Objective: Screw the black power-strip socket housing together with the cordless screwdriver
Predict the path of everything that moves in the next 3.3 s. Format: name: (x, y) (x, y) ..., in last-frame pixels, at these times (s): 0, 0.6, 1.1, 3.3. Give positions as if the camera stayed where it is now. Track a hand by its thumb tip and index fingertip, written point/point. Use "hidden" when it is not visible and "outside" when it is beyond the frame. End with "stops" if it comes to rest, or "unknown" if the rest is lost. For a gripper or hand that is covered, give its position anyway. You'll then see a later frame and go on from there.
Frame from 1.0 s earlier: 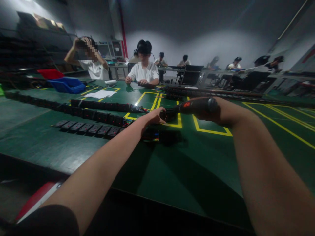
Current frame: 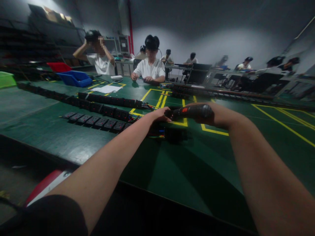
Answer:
right hand: (194, 120)/(184, 109) (194, 120)/(185, 109) (193, 123)/(183, 112) (192, 121)/(192, 120)

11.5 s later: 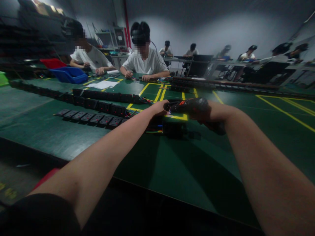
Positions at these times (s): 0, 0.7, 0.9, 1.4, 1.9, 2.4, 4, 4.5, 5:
black and red cordless screwdriver: (193, 106) (196, 103) (196, 102) (196, 101) (196, 101) (193, 107) (194, 106) (194, 105) (200, 102)

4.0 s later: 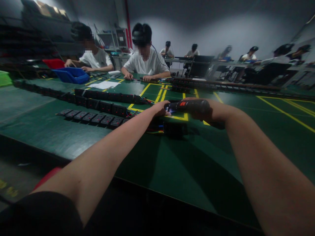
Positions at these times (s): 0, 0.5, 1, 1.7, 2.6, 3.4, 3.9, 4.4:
black and red cordless screwdriver: (194, 107) (194, 105) (200, 103) (194, 108) (193, 109) (193, 109) (193, 109) hidden

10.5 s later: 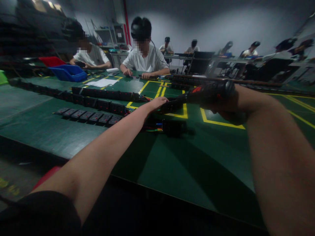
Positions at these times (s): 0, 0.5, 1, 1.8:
black and red cordless screwdriver: hidden (212, 93) (206, 97) (197, 103)
left hand: (167, 101)/(169, 103) (168, 115)/(171, 104) stops

